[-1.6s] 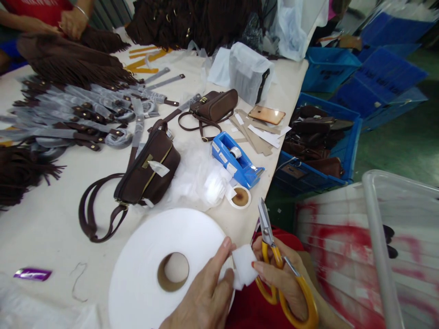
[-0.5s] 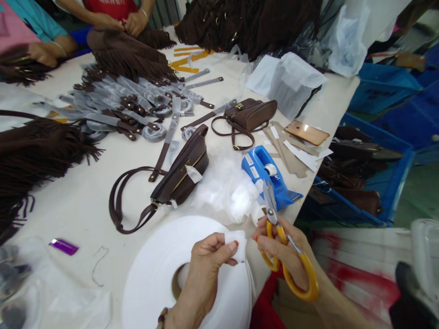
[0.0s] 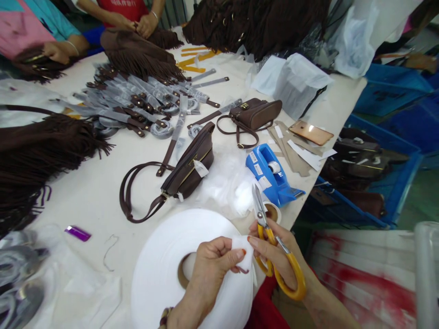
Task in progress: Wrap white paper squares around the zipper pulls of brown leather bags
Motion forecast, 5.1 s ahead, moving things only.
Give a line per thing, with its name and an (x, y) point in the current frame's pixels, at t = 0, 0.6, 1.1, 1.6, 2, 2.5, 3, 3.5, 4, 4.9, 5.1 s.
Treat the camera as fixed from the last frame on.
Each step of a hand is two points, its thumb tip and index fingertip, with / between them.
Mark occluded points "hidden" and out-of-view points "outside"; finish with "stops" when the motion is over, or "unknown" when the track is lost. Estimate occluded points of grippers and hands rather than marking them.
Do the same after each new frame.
yellow-handled scissors: (269, 236) (269, 236) (270, 236) (274, 239) (309, 237) (295, 204) (293, 193) (289, 163) (293, 171) stops
clear plastic bag of paper squares: (228, 186) (228, 186) (228, 186) (228, 186) (228, 186) (228, 186) (228, 186) (228, 186) (234, 183) (222, 176) (223, 174)
white paper square: (242, 251) (241, 252) (245, 250) (252, 254) (278, 243) (269, 208) hidden hidden hidden hidden hidden
small white paper scrap: hidden hidden hidden hidden (251, 251) (282, 269) hidden hidden hidden hidden hidden
left hand: (248, 251)/(245, 254) (228, 235)/(241, 249) (244, 250)/(237, 240) (248, 260)/(243, 259) (250, 254)/(242, 253) (273, 273)/(271, 258) (230, 204)/(224, 198) (228, 206)/(224, 201) (230, 190)/(232, 193) (237, 189)/(241, 195) (235, 190)/(239, 196)
right hand: (250, 237)/(253, 231) (250, 237)/(253, 231) (253, 237)/(254, 230) (257, 240)/(258, 234) (287, 231)/(290, 227) (277, 200)/(282, 198) (277, 188)/(282, 186) (285, 170)/(289, 170) (278, 185)/(278, 183) (235, 189)/(226, 185) (261, 193)/(250, 181)

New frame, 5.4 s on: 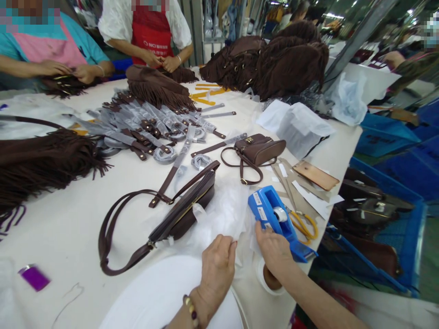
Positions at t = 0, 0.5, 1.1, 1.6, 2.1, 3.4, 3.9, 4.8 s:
large white paper roll: (170, 300) (170, 300) (170, 300) (170, 300) (170, 300) outside outside (179, 324)
brown leather bag with gold zippers: (186, 207) (186, 207) (186, 207) (180, 199) (102, 234) (93, 248) stops
clear plastic bag of paper squares: (224, 218) (225, 220) (233, 220) (227, 226) (222, 218) stops
left hand: (231, 242)/(234, 248) (229, 241)/(232, 247) (208, 237)/(205, 223) (153, 208)/(155, 213) (59, 265)/(66, 269) outside outside outside
right hand: (267, 235)/(257, 225) (256, 240)/(258, 240) (245, 240)/(244, 235) (247, 246)/(241, 250) (253, 250)/(243, 242) outside outside outside

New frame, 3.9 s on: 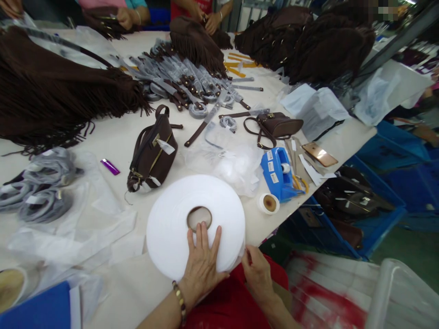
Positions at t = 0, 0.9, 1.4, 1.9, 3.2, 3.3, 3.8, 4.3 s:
large white paper roll: (198, 222) (200, 220) (202, 228) (203, 222) (190, 218) stops
left hand: (226, 273)/(220, 229) (225, 279)/(222, 231) (222, 272)/(224, 230) (224, 259)/(224, 233) (229, 250)/(219, 229) (228, 249)/(218, 229) (228, 255)/(221, 230) (228, 250)/(219, 230)
right hand: (248, 251)/(243, 249) (240, 254)/(238, 256) (245, 250)/(236, 250) (246, 248)/(237, 246) (310, 190)/(305, 191) (303, 184)/(300, 191) (308, 193)/(303, 192) (303, 212)/(296, 210)

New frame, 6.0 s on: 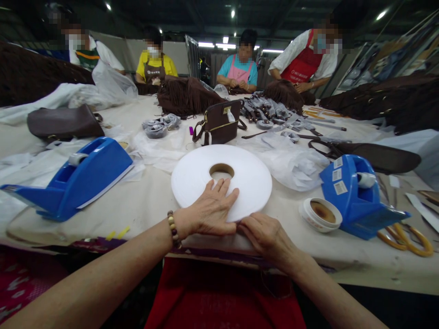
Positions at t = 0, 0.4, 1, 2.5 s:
left hand: (234, 226)/(238, 191) (231, 226)/(237, 191) (232, 223)/(237, 193) (216, 227)/(237, 193)
right hand: (242, 224)/(243, 233) (242, 223)/(242, 233) (245, 222)/(243, 232) (250, 220)/(254, 223)

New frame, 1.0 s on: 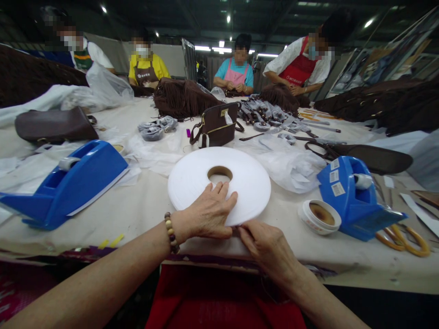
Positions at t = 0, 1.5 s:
left hand: (231, 228)/(236, 196) (215, 232)/(236, 196)
right hand: (244, 226)/(243, 237) (249, 224)/(254, 227)

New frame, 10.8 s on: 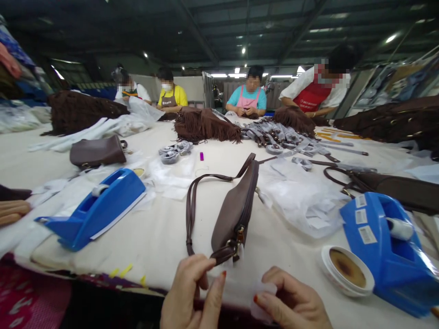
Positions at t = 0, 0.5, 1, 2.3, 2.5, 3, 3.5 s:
white paper square: hidden hidden (246, 276) (239, 256) (240, 257) (240, 253) (243, 257)

